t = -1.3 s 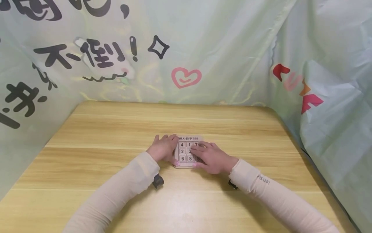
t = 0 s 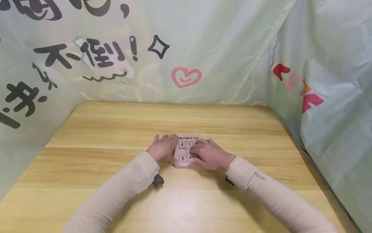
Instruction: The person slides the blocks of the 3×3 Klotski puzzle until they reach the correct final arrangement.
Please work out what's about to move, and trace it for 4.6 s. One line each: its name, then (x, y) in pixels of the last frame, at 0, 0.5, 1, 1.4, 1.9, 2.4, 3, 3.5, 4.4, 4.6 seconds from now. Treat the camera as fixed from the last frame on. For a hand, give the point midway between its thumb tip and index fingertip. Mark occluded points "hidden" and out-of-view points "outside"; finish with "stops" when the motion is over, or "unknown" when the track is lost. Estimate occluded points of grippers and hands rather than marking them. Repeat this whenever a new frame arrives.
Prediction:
right hand: (192, 157) (185, 160) (187, 154) (189, 156) (192, 155) (199, 160) (200, 162) (198, 162) (197, 155) (198, 160)

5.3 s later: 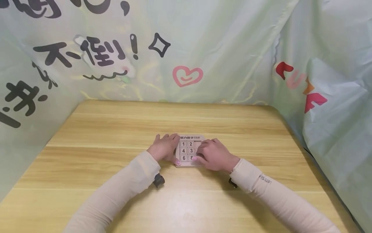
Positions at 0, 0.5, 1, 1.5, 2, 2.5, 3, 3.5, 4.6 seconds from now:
number 2 puzzle tile: (191, 144) (191, 144) (191, 144) (191, 144) (191, 144) (191, 144) (197, 144) hidden (198, 148)
number 3 puzzle tile: (191, 151) (191, 151) (196, 151) (198, 151) (191, 150) (191, 150) (191, 150) (191, 145) (197, 144)

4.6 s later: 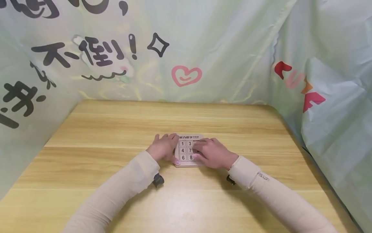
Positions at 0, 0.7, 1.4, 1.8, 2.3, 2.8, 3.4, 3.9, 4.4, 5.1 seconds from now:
number 4 puzzle tile: (183, 151) (183, 151) (183, 151) (183, 151) (183, 151) (189, 150) hidden hidden (190, 150) (190, 146)
number 7 puzzle tile: (190, 150) (190, 151) (190, 143) (190, 143) (190, 143) (190, 143) (190, 143) (190, 143) (188, 144) (182, 144)
right hand: (196, 154) (197, 157) (197, 158) (189, 156) (198, 155) (191, 157) (186, 157) (189, 157) (189, 153) (191, 153)

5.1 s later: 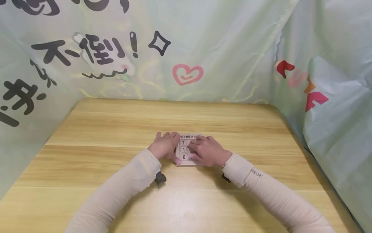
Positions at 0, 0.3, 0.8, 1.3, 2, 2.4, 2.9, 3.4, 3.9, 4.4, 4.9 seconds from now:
number 1 puzzle tile: (184, 150) (184, 150) (184, 150) (184, 150) (184, 150) (184, 150) (185, 150) (188, 150) (191, 150) (191, 150) (191, 143)
number 2 puzzle tile: (198, 150) (198, 150) (197, 150) (191, 150) (191, 150) (191, 148) (191, 143) (191, 143) (191, 143) (184, 143) (184, 143)
number 4 puzzle tile: (191, 145) (191, 143) (191, 143) (191, 143) (198, 143) stops
right hand: (192, 153) (197, 151) (199, 155) (199, 152) (199, 150) (195, 156) (190, 158) (187, 153) (192, 153) (193, 156) (199, 156)

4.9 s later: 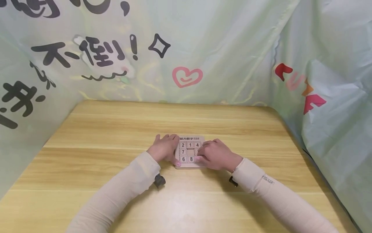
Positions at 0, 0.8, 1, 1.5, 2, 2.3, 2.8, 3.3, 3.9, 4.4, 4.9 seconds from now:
right hand: (199, 158) (195, 154) (193, 157) (196, 154) (201, 156) (196, 159) (194, 159) (199, 155) (198, 153) (189, 158) (187, 155)

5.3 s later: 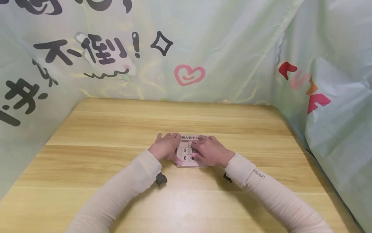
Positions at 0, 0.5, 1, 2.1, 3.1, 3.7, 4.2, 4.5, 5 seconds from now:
number 7 puzzle tile: (192, 150) (192, 150) (192, 150) (192, 145) (193, 151) (192, 144) (192, 144) (193, 144) (200, 143)
right hand: (193, 152) (190, 153) (190, 153) (196, 153) (195, 158) (198, 156) (201, 154) (198, 153) (200, 154)

